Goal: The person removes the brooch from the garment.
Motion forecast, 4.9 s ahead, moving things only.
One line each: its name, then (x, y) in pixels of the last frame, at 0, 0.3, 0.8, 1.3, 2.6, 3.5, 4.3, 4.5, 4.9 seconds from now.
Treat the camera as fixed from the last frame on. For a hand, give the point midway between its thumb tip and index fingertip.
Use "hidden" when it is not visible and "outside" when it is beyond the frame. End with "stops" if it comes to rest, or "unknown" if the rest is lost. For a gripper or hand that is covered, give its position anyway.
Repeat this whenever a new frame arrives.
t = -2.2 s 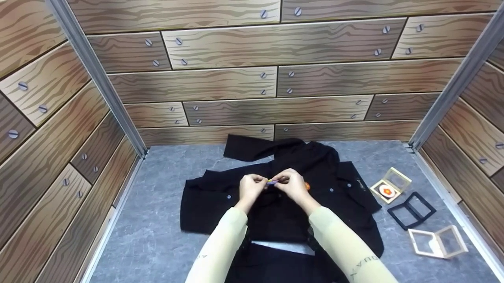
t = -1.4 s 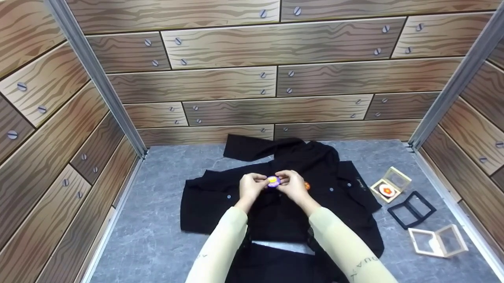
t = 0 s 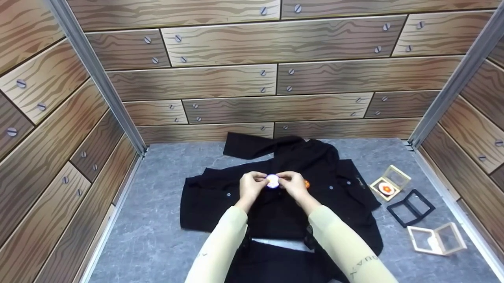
purple and yellow round brooch: (272, 181) (273, 182) (273, 182) (274, 182) (290, 185) (300, 189) (308, 191) (310, 193) (315, 194)
left hand: (275, 181) (275, 181) (275, 181) (275, 181) (287, 185) (295, 188) (303, 192) (305, 192) (308, 193)
right hand: (284, 181) (284, 181) (284, 182) (286, 182) (301, 185) (310, 189) (319, 191) (321, 192) (326, 194)

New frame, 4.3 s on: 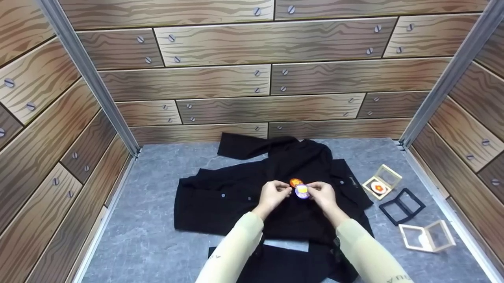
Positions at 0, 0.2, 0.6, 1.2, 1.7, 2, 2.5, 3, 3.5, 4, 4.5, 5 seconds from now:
purple and yellow round brooch: (302, 191) (304, 192) (309, 194) (314, 195) (322, 197) (325, 198) (331, 200) (339, 201) (345, 201) (354, 201) (360, 202) (367, 204)
left hand: (297, 191) (299, 192) (302, 193) (306, 193) (310, 195) (312, 196) (318, 199) (322, 201) (325, 203) (329, 204) (332, 207) (336, 209)
right hand: (312, 191) (315, 192) (320, 194) (324, 195) (331, 197) (335, 198) (341, 200) (347, 200) (354, 200) (363, 201) (368, 203) (376, 205)

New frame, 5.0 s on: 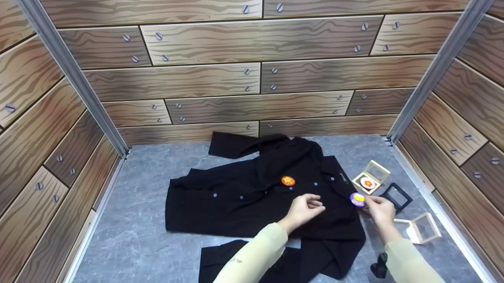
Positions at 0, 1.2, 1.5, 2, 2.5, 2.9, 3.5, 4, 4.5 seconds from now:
purple and yellow round brooch: (358, 200) (377, 206) (384, 206) (388, 207) (387, 206) stops
left hand: (327, 205) (326, 207) (322, 205) (319, 201) (314, 198) (312, 197) (310, 197) (308, 194) (303, 191)
right hand: (366, 200) (386, 208) (391, 209) (396, 210) (397, 209) (397, 206) (398, 205) (389, 199) (374, 191)

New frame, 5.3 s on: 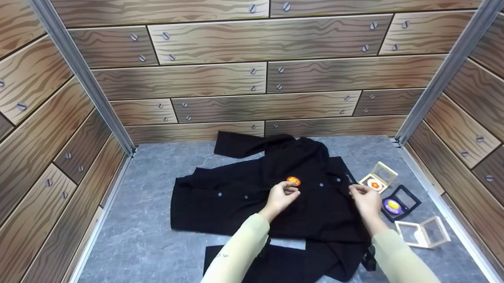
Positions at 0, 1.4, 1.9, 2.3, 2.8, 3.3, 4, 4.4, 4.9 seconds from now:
black buttoned shirt: (268, 200) (268, 200) (268, 200) (268, 200) (278, 203) stops
left hand: (303, 192) (295, 183) (293, 182) (294, 184) (295, 184) (295, 183) (298, 184) stops
right hand: (356, 189) (322, 185) (313, 185) (307, 186) (306, 187) (306, 186) (305, 183) (307, 183) (308, 180)

